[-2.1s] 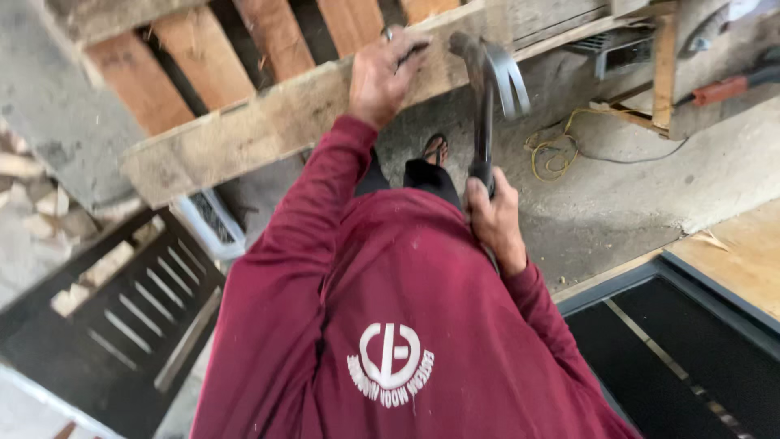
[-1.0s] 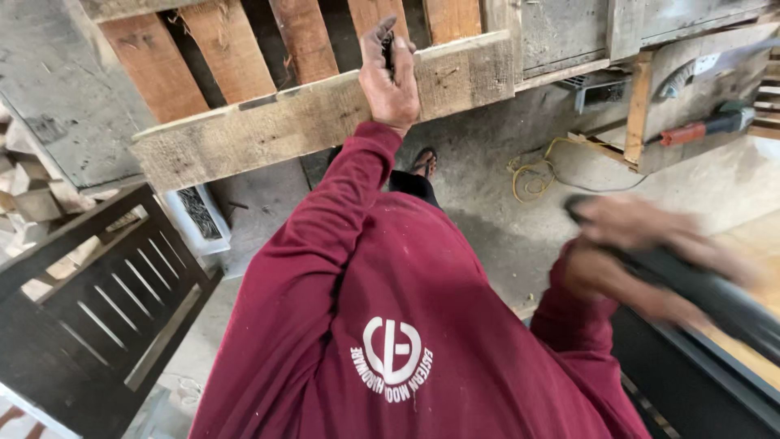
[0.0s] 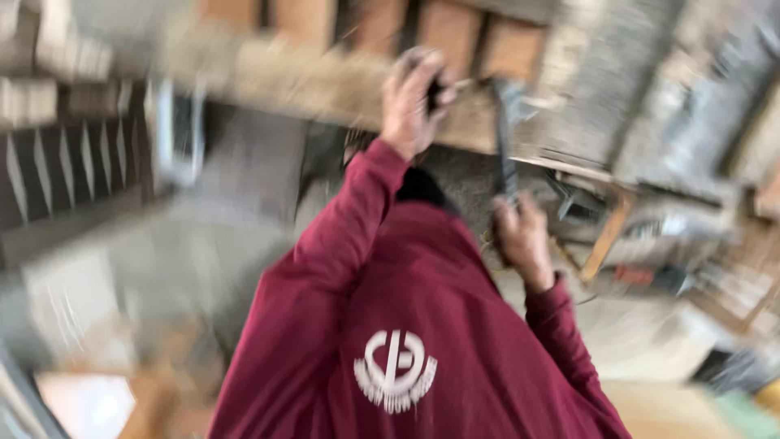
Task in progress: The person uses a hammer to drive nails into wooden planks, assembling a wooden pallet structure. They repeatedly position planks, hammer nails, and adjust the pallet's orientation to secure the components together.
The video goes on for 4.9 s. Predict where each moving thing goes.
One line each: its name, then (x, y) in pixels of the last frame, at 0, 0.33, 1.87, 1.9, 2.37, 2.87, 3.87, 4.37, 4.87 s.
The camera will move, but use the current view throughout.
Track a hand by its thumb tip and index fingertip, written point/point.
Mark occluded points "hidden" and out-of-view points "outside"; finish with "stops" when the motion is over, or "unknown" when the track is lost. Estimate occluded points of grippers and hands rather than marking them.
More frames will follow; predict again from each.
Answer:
claw hammer with black grip: (505, 144) (399, 103) (298, 138) (294, 157) (285, 138) (221, 68) (197, 38) (297, 81) (323, 116)
handful of nails: (435, 93) (297, 149) (169, 62) (167, 61) (162, 58) hidden hidden hidden (180, 117)
left hand: (432, 57)/(430, 59) (277, 124)/(286, 126) (180, 57)/(171, 56) (181, 58)/(170, 59) (175, 54)/(166, 53) (162, 24)/(174, 35) (138, 23)/(149, 31) (148, 22)/(159, 37) (161, 80)/(168, 86)
right hand: (499, 199)/(502, 204) (409, 167)/(408, 162) (310, 183)/(320, 167) (311, 188)/(321, 170) (319, 175)/(322, 157) (262, 180)/(235, 148) (225, 95)/(209, 98) (308, 149)/(315, 147) (328, 174)/(338, 167)

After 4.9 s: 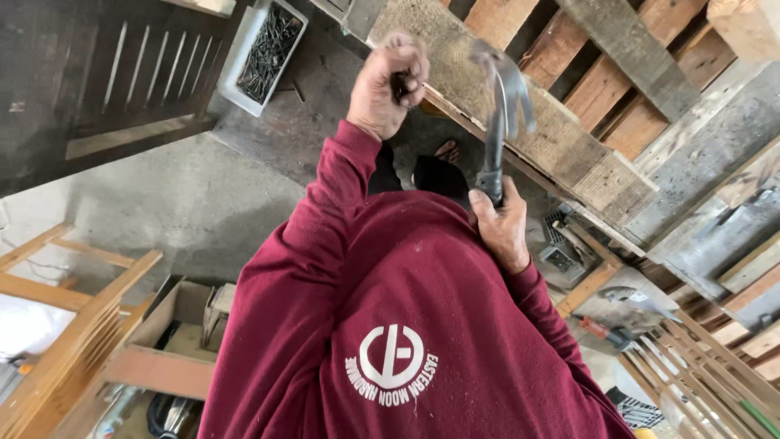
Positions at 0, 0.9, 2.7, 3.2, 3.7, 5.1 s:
claw hammer with black grip: (496, 134) (505, 159) (506, 161) (541, 187) (647, 207) (569, 163)
handful of nails: (399, 84) (436, 76) hidden (524, 94) (512, 82) hidden
left hand: (409, 45)/(406, 52) (453, 73)/(452, 61) unknown
right hand: (476, 186)/(481, 182) (484, 205)/(479, 203) (484, 205)/(480, 208) (530, 228)/(522, 232) (619, 265)/(604, 230) (558, 217)/(557, 217)

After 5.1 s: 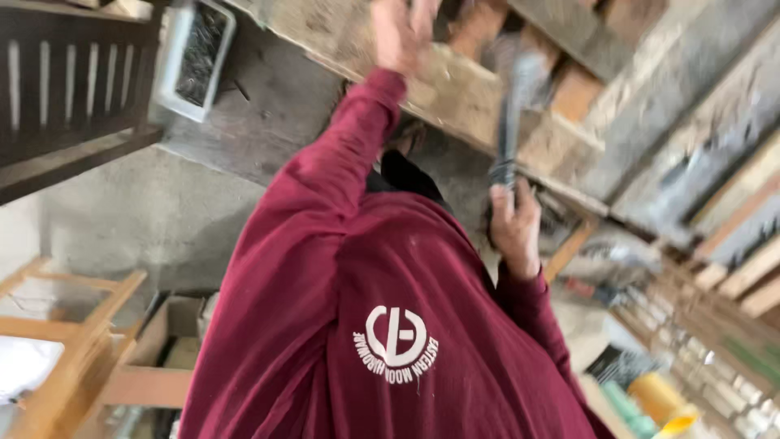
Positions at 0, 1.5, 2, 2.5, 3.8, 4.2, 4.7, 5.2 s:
claw hammer with black grip: (508, 134) (702, 285) (756, 294) (764, 319) (499, 70) stops
weathered grey wooden plank: (567, 30) (567, 30) (567, 30) (567, 30) outside outside outside outside
handful of nails: hidden (446, 70) (437, 41) (440, 41) hidden hidden hidden outside
left hand: outside/(420, 3) (462, 68)/(463, 69) (455, 30)/(439, 29) (451, 26)/(442, 35) outside outside outside outside
right hand: (497, 192)/(498, 192) (663, 295)/(626, 272) (714, 323)/(702, 259) (725, 318)/(724, 263) (625, 69)/(646, 64) outside outside outside

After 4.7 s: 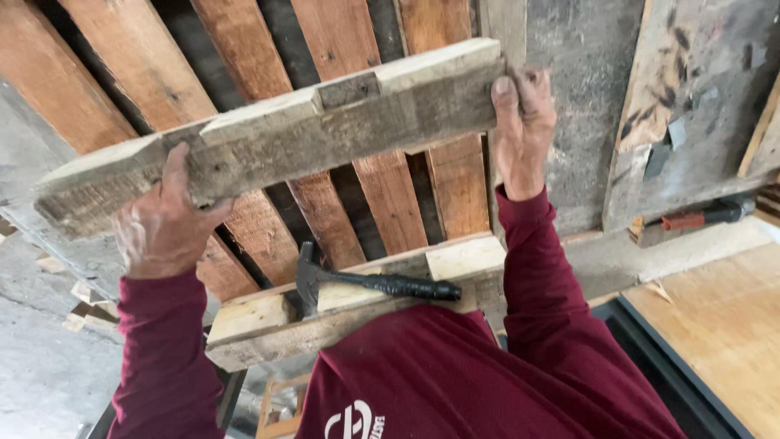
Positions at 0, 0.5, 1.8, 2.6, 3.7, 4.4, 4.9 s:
claw hammer with black grip: (368, 282) (368, 282) (354, 201) (545, 183) (561, 71) (545, 58) (546, 165)
weathered grey wooden plank: (292, 146) (281, 140) (281, 140) (281, 140) (278, 141) (276, 140) (264, 137)
handful of nails: hidden (356, 200) (380, 230) (477, 98) (377, 82) (381, 90) (479, 88)
left hand: (235, 192)/(179, 147) (334, 175)/(358, 192) (377, 207)/(378, 205) (507, 90)/(500, 81) (387, 77)/(369, 81) (391, 86)/(375, 88) (505, 83)/(503, 70)
right hand: (500, 83)/(496, 71) (517, 139)/(523, 111) (424, 233)/(416, 205) (533, 241)/(531, 234) (519, 116)/(544, 109) (507, 94)/(531, 84) (510, 226)/(516, 220)

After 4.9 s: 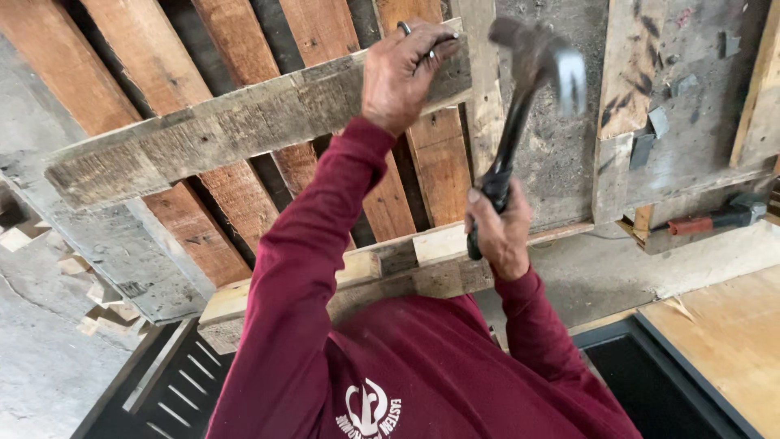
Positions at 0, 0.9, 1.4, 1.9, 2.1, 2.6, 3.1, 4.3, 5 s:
claw hammer with black grip: (512, 134) (502, 135) (532, 108) (593, 149) (750, 367) (530, 147) (483, 166) (542, 227) (563, 216)
handful of nails: (433, 51) (417, 42) (372, 7) (358, 10) (360, 23) (364, 60) (367, 94) (305, 73) (286, 61)
left hand: (455, 44)/(454, 33) (438, 33)/(440, 21) outside/(386, 2) (364, 7)/(368, 0) (370, 7)/(377, 9) (358, 10)/(365, 20) (383, 96)/(386, 81) (308, 54)/(310, 62) (287, 50)/(306, 52)
right hand: (474, 191)/(481, 186) (497, 191)/(497, 182) (512, 185)/(508, 184) (561, 221)/(545, 189) (657, 322)/(653, 250) (489, 205)/(485, 197) (461, 217)/(463, 210) (524, 265)/(508, 254) (464, 198)/(458, 201)

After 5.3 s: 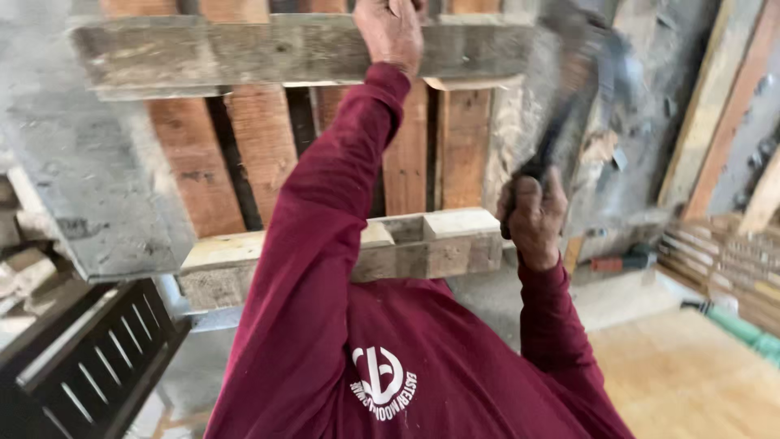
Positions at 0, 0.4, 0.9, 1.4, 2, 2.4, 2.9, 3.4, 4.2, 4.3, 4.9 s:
claw hammer with black grip: (555, 128) (414, 115) (259, 103) (257, 95) (217, 92) (188, 79) (109, 74) (42, 37) (209, 79) (219, 73) (317, 108)
handful of nails: (341, 53) (249, 128) (95, 109) (54, 48) (84, 41) (56, 40) (64, 22) hidden hidden hidden (65, 70)
left hand: outside (220, 102)/(215, 77) (51, 76)/(58, 77) (67, 24)/(63, 18) (91, 27)/(65, 8) (46, 13)/(65, 7) (42, 7)/(70, 24) (49, 19)/(80, 39) (64, 39)/(52, 32) (79, 42)/(77, 30) (14, 42)/(13, 26)
right hand: (529, 175)/(520, 180) (411, 171)/(407, 178) (269, 152)/(277, 153) (270, 146)/(277, 151) (222, 151)/(236, 145) (201, 161)/(223, 147) (133, 163)/(122, 111) (115, 144)/(100, 130) (237, 130)/(256, 133) (241, 140)/(259, 147) (309, 158)/(313, 157)

